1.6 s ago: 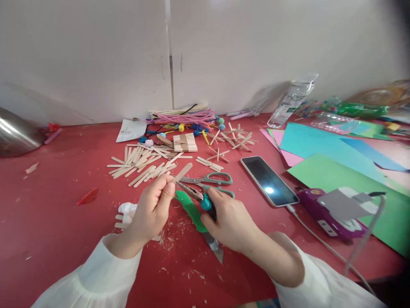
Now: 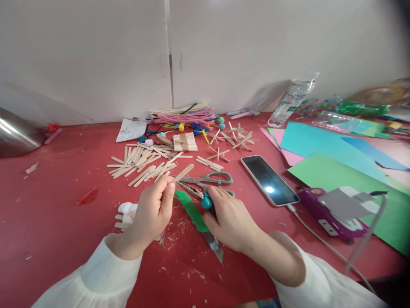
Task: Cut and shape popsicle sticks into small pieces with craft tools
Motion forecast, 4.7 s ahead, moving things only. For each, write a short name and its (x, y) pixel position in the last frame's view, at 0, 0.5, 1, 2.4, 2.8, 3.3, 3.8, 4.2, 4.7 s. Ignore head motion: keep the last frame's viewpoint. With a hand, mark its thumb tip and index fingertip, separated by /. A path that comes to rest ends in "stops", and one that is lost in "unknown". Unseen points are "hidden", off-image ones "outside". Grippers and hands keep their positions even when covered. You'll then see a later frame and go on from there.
left hand: (172, 184)/(174, 192) (171, 183)/(174, 193) (172, 184)/(174, 194) (173, 184)/(173, 199) (175, 185)/(173, 200) (175, 183)/(175, 198) stops
right hand: (209, 211)/(207, 206) (211, 213)/(207, 208) (211, 213)/(208, 207) (205, 214)/(212, 211) (203, 216)/(211, 217) (208, 214)/(211, 211) (206, 215)/(210, 216) (206, 214)/(209, 216) (207, 212)/(212, 213)

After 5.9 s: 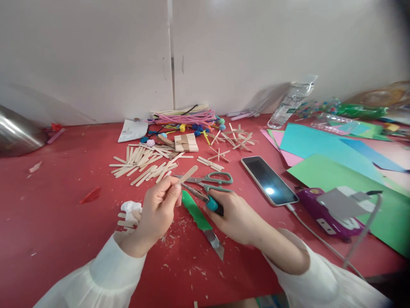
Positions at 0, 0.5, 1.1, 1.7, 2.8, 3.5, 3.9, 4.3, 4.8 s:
left hand: (178, 185)/(178, 202) (179, 180)/(180, 184) (180, 179)/(182, 187) (181, 179)/(184, 187) (176, 182)/(180, 185) (180, 182)/(180, 183) (181, 183)/(179, 183) (181, 183)/(179, 184) (181, 180)/(182, 185)
right hand: (208, 208)/(215, 211) (207, 207)/(215, 210) (207, 213)/(211, 213) (208, 213)/(212, 214) (210, 203)/(215, 205) (207, 202)/(207, 201) (209, 201)/(211, 201) stops

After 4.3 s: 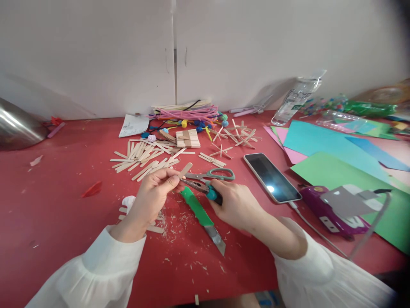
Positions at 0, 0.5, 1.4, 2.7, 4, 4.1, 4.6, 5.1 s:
right hand: (212, 198)/(212, 196) (210, 197)/(213, 198) (214, 197)/(215, 197) (221, 191)/(214, 183) (221, 197)/(218, 193) stops

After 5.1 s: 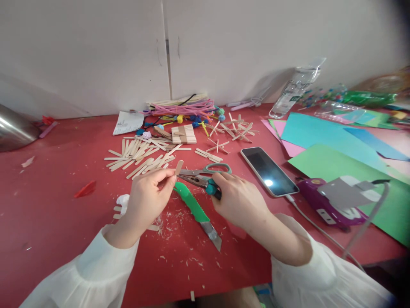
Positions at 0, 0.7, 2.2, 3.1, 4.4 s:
teal-handled needle-nose pliers: (210, 187) (209, 189) (206, 195) (208, 202) (211, 199)
left hand: (174, 176)/(177, 178) (173, 176)/(176, 180) (172, 174)/(169, 191) (176, 177)/(179, 184) (178, 179)/(178, 183)
right hand: (219, 191)/(215, 189) (218, 195)/(214, 192) (200, 199)/(209, 203) (208, 217)/(211, 220) (213, 208)/(213, 205)

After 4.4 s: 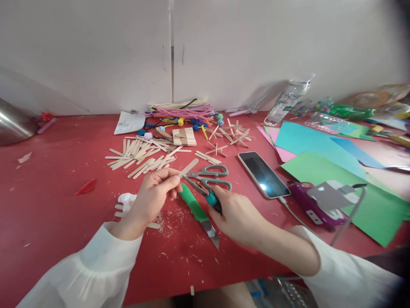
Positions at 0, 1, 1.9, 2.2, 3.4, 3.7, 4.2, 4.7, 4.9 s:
teal-handled needle-nose pliers: (211, 198) (214, 200) (215, 195) (208, 189) (207, 186) (208, 191) (208, 194) stops
wooden popsicle stick: (184, 172) (186, 174) (185, 172) (176, 168) (177, 166) (178, 167) stops
left hand: (182, 178)/(181, 182) (181, 177)/(184, 180) (187, 177)/(185, 177) (179, 170)/(179, 174) (177, 172)/(180, 170) (176, 173)/(181, 174) (176, 171)/(184, 170) (177, 174)/(182, 173) (177, 174)/(181, 172)
right hand: (212, 207)/(212, 204) (216, 214)/(217, 217) (221, 205)/(221, 203) (213, 195)/(213, 190) (207, 196)/(207, 196) (206, 200)/(208, 202) (207, 208)/(212, 208) (211, 216)/(214, 221) (207, 211)/(211, 215)

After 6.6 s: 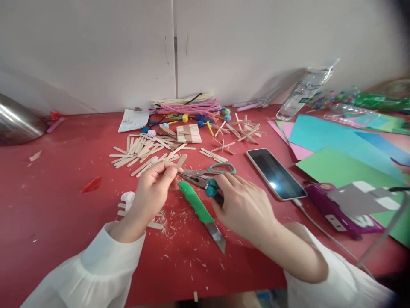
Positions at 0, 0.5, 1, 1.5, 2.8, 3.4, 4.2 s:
teal-handled needle-nose pliers: (211, 187) (208, 186) (196, 198) (213, 182) (240, 171) stops
wooden popsicle stick: (179, 165) (176, 163) (172, 160) (164, 160) (196, 178) (199, 181) (198, 183)
left hand: (176, 167)/(180, 174) (173, 165)/(176, 172) (171, 163)/(174, 170) (166, 164)/(167, 164) (195, 182)/(198, 178) (194, 184)/(200, 181) (193, 184)/(200, 184)
right hand: (217, 192)/(218, 192) (213, 199)/(207, 183) (213, 210)/(192, 196) (222, 190)/(211, 187) (196, 186)/(199, 190) (197, 184)/(201, 189) (198, 185)/(203, 192)

